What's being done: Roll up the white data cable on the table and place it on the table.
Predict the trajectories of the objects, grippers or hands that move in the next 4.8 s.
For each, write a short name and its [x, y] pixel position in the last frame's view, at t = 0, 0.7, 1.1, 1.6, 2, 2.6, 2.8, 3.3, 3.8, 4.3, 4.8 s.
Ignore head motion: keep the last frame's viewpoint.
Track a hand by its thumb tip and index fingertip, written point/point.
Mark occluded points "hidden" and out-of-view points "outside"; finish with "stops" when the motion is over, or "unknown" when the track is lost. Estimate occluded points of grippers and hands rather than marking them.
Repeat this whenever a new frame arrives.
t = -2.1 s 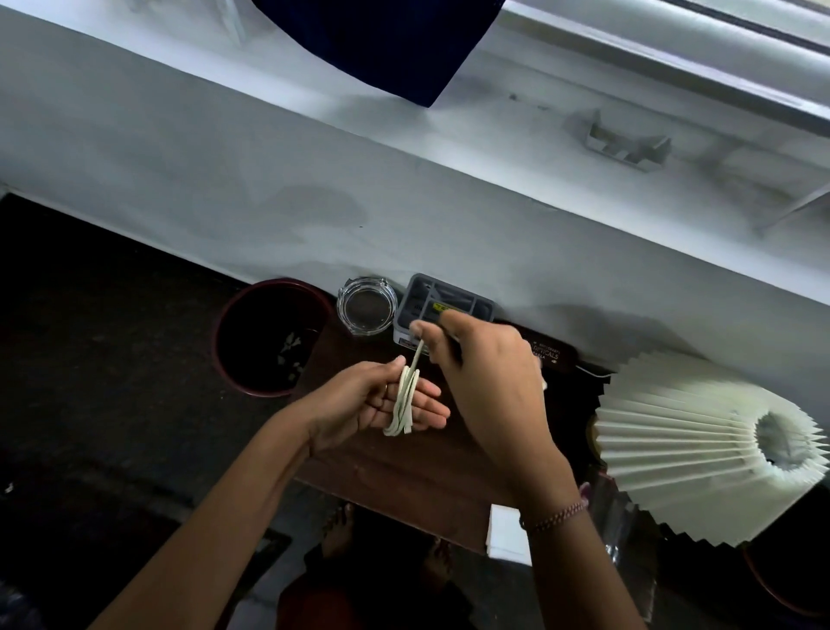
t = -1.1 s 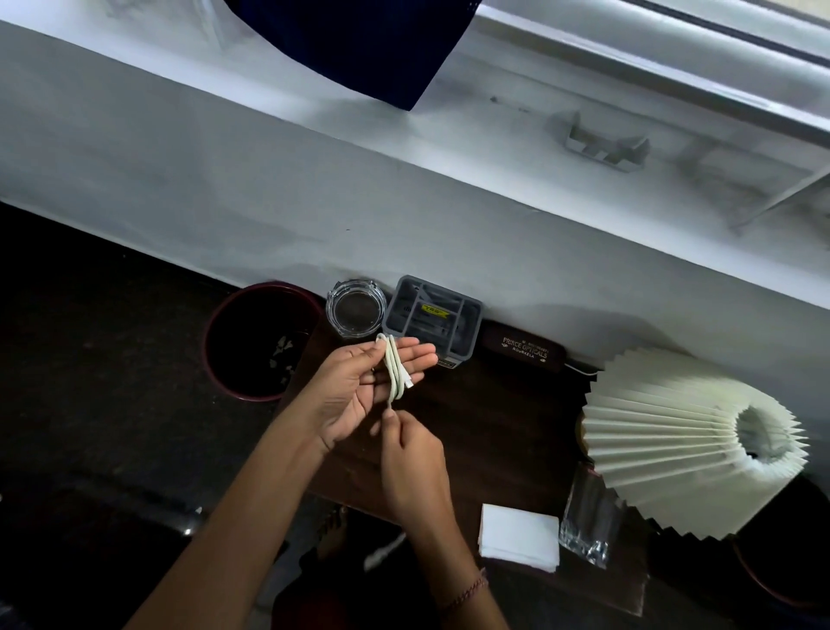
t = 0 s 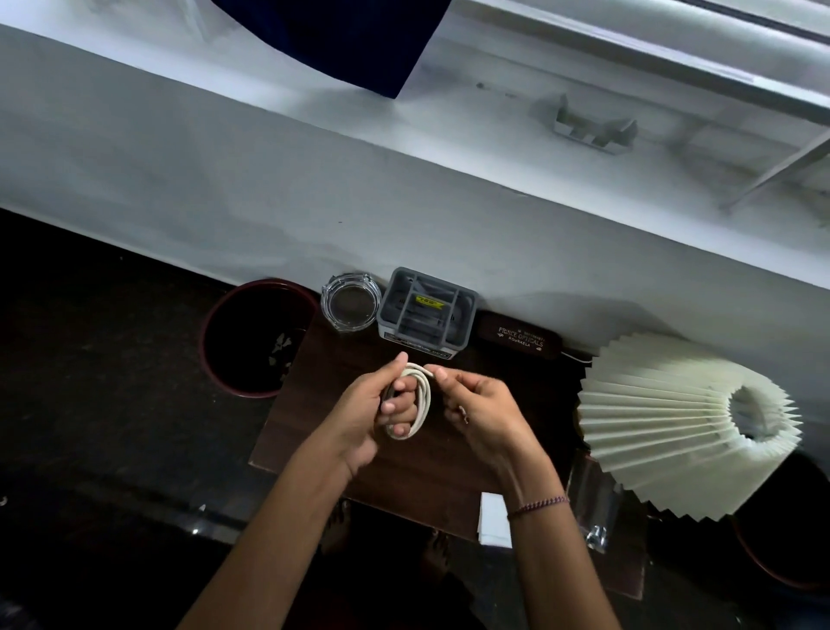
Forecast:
white data cable: [412, 400] [439, 388] [447, 401] [469, 402] [464, 418] [461, 434] [461, 440] [458, 453] [459, 418] [455, 427] [468, 433]
left hand: [407, 350]/[400, 390] [425, 348]/[420, 384] [436, 362]/[435, 395] [450, 374]/[456, 399] [450, 399]/[450, 428] [456, 398]/[449, 428] [457, 398]/[449, 431] [458, 395]/[455, 427] [456, 408]/[449, 439] [449, 394]/[445, 430] [474, 409]/[461, 440]
right hand: [431, 374]/[418, 373] [444, 397]/[452, 389] [445, 406]/[435, 404] [478, 396]/[477, 391] [465, 406]/[470, 403] [457, 409]/[447, 415] [460, 402]/[464, 398] [455, 424]/[449, 416] [442, 422]/[448, 415] [449, 439]/[448, 415] [460, 423]/[472, 413]

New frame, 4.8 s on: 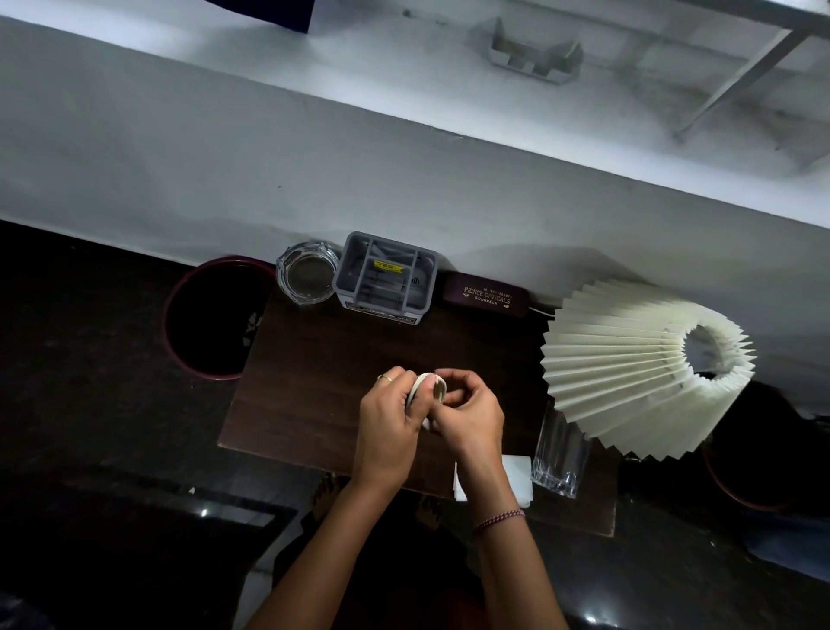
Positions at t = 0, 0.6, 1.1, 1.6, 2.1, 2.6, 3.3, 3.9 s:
white data cable: [427, 396] [424, 375] [441, 363] [455, 350] [464, 339] stops
left hand: [429, 372]/[420, 404] [403, 339]/[416, 378] [411, 351]/[419, 353] [428, 351]/[428, 350] [441, 341]/[439, 338] [440, 338]/[437, 340] [436, 336]/[435, 330] [437, 340]/[441, 335]
right hand: [420, 387]/[431, 376] [430, 390]/[425, 368] [457, 370]/[478, 343] [469, 357]/[479, 336] [481, 352]/[484, 329] [484, 353]/[483, 331] [487, 354]/[487, 332] [486, 355]/[485, 340]

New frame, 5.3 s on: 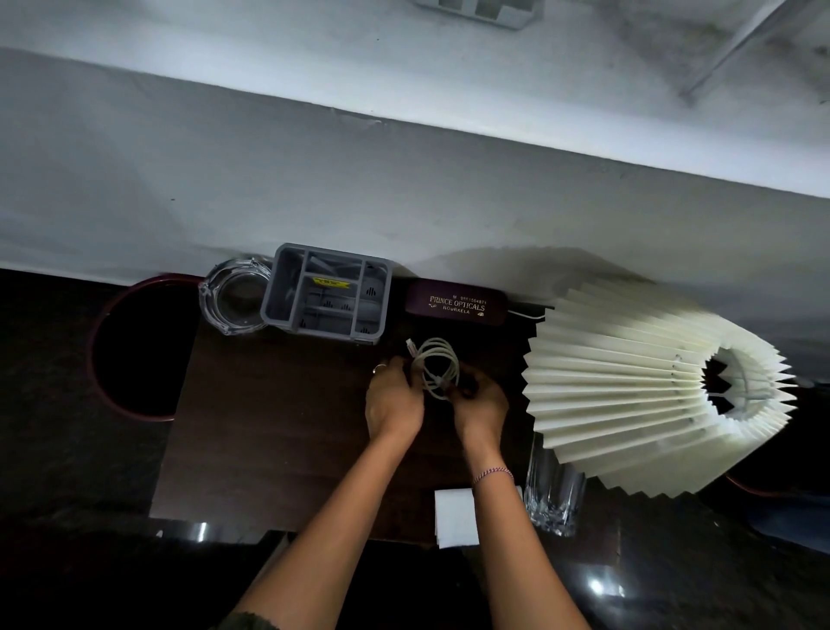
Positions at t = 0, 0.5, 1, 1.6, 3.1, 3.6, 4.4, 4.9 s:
white data cable: [436, 366] [420, 395] [405, 407] [393, 427] [398, 449] [404, 441] [401, 439] [399, 429]
left hand: [415, 356]/[408, 360] [393, 375]/[412, 388] [375, 388]/[397, 414] [369, 394]/[392, 414] [371, 408]/[387, 431] [384, 395]/[400, 425] [372, 386]/[398, 420] [363, 377]/[389, 406]
right hand: [443, 382]/[456, 366] [426, 407]/[443, 392] [397, 432]/[400, 419] [388, 465]/[392, 451] [399, 445]/[403, 429] [405, 434]/[399, 418] [413, 433]/[419, 434] [453, 390]/[450, 406]

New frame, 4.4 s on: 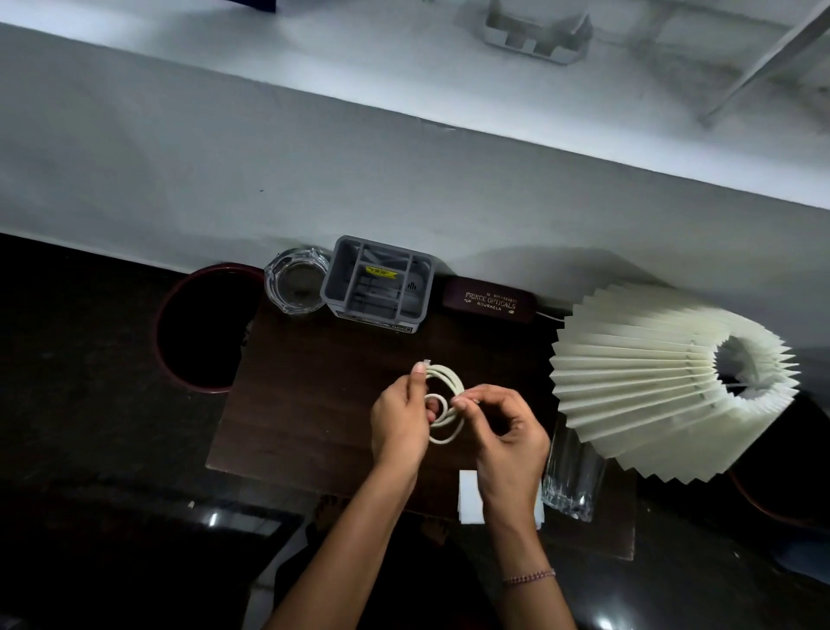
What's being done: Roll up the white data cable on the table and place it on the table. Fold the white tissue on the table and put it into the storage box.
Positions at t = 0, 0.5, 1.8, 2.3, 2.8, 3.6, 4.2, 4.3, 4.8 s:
white data cable: [441, 403] [441, 393] [431, 390] [469, 355] [471, 338] stops
white tissue: [475, 498] [475, 498] [475, 498] [475, 498] [475, 498] [460, 450] [427, 444] [420, 445] [438, 360]
left hand: [416, 359]/[437, 390] [412, 347]/[431, 376] [402, 358]/[422, 380] [450, 352]/[448, 360] [446, 354]/[444, 347] [415, 415]/[426, 412] [419, 441]/[421, 414] [414, 447]/[413, 419] [457, 371]/[446, 350]
right hand: [453, 397]/[459, 396] [491, 361]/[486, 376] [449, 400]/[459, 365] [488, 364]/[492, 347] [488, 350]/[499, 331] [480, 450]/[498, 430] [437, 454]/[469, 433] [431, 461]/[455, 442] [447, 366]/[441, 351]

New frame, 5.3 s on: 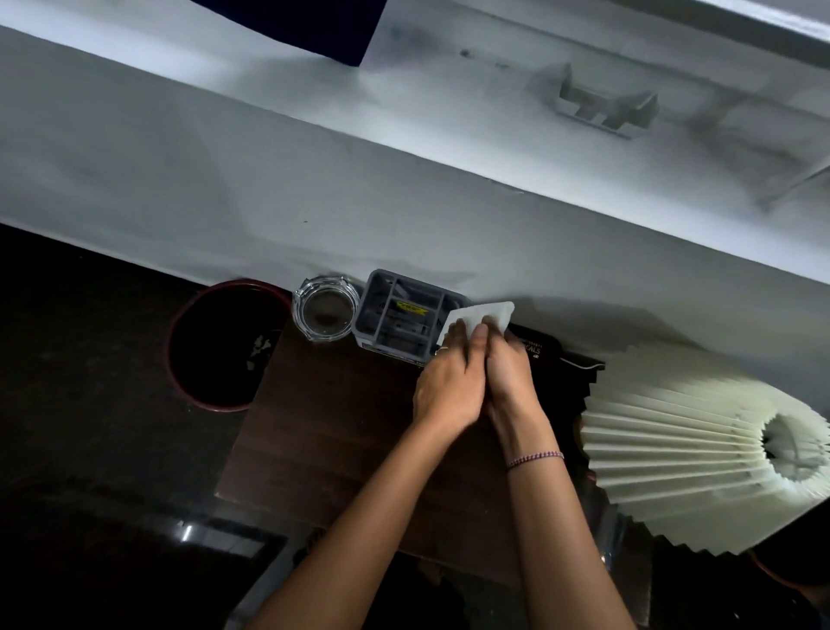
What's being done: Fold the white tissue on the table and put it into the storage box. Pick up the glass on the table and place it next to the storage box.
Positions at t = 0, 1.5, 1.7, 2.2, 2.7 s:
white tissue: [477, 321] [458, 323] stops
clear drinking glass: [607, 534] [592, 537] [578, 527] [461, 486] [308, 344]
left hand: [481, 326]/[463, 317] [568, 498]/[562, 501] [554, 477]/[542, 501] [440, 435]/[431, 462] [277, 335]/[288, 346]
right hand: [481, 319]/[461, 319] [599, 522]/[597, 523] [577, 526]/[591, 520] [498, 469]/[459, 462] [331, 307]/[333, 350]

